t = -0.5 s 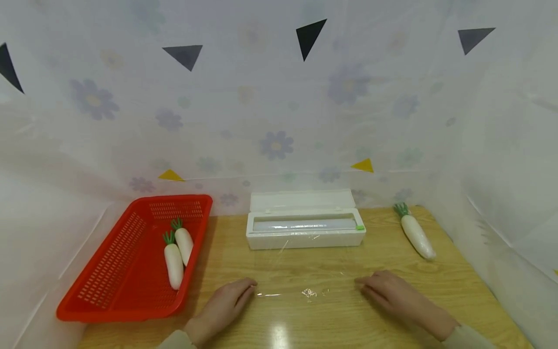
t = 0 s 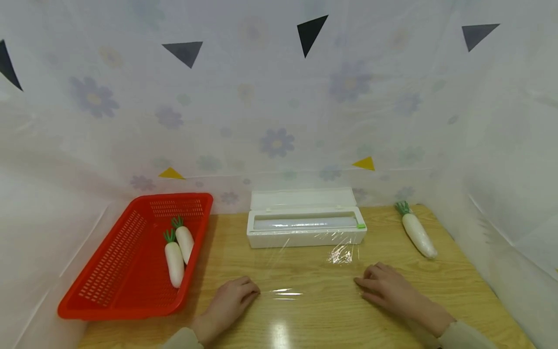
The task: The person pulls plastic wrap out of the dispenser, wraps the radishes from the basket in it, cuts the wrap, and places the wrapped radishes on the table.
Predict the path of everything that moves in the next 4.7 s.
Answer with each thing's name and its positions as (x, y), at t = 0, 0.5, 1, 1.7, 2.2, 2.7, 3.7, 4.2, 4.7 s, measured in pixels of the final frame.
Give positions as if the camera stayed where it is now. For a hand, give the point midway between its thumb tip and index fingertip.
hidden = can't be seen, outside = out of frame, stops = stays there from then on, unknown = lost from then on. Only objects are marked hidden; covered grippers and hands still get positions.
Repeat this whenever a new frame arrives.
white radish with green top: (174, 262) (174, 262) (174, 262) (174, 262) (174, 263) (166, 259) (198, 221) (280, 258) (318, 275)
left hand: (261, 296) (263, 285) (212, 216) (173, 246) (177, 262) (168, 256) (201, 223) (279, 263) (318, 277)

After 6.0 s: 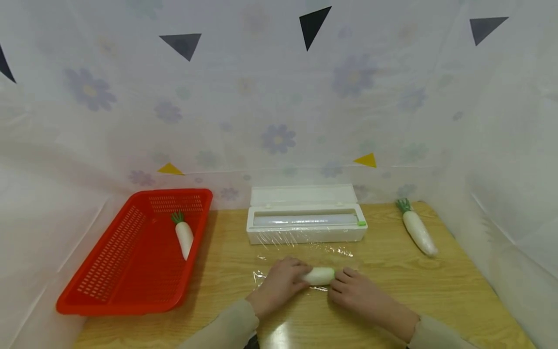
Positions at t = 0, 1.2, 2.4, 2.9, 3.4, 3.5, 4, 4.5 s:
white radish with green top: (317, 276) (316, 274) (316, 262) (313, 255) (313, 251) stops
clear plastic wrap sheet: (310, 263) (309, 260) (310, 254) (311, 248) stops
left hand: (314, 276) (312, 275) (312, 264) (310, 255) (308, 253) (308, 253) stops
right hand: (336, 295) (329, 284) (326, 260) (324, 258) (326, 252) (326, 251) (325, 249) (328, 253)

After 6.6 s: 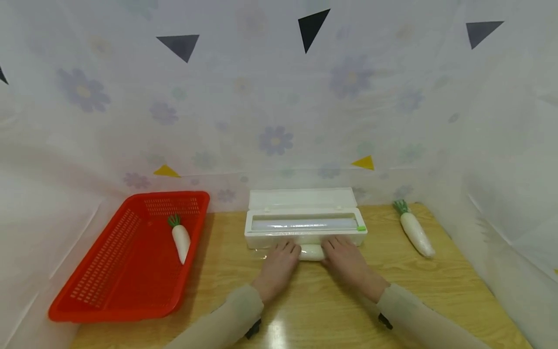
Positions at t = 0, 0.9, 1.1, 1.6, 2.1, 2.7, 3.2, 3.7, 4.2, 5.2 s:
clear plastic wrap sheet: (310, 248) (314, 249) (318, 249) (298, 244) stops
green sliding cutter tab: (362, 228) (362, 228) (362, 228) (362, 228) (363, 228) (362, 228) (358, 228) (337, 229) (308, 228) (255, 229)
left hand: (296, 254) (313, 249) (322, 244) (350, 233) (363, 229) (362, 230) (360, 230) (340, 231) (310, 230) (258, 230)
right hand: (326, 254) (355, 228) (357, 229) (360, 229) (360, 229) (360, 229) (360, 229) (360, 229) (358, 228) (357, 225)

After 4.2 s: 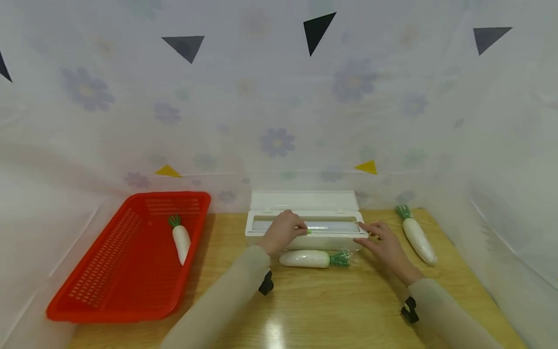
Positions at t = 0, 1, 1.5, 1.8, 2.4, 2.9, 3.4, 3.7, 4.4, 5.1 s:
white radish with green top: (310, 259) (310, 259) (310, 259) (310, 259) (316, 272) (317, 268) (313, 272) (314, 281) (319, 283) (315, 286)
clear plastic wrap sheet: (309, 254) (309, 254) (309, 254) (309, 254) (312, 262) (312, 260) (311, 265) (311, 272) (312, 275) (306, 277)
green sliding cutter tab: (309, 232) (255, 231) (251, 231) stops
left hand: (311, 233) (259, 233) (252, 233) (252, 232) (303, 273) (304, 271) (305, 272) (304, 279) (307, 275) (287, 271)
right hand: (360, 232) (359, 229) (360, 229) (361, 229) (365, 229) (340, 248) (323, 272) (322, 278) stops

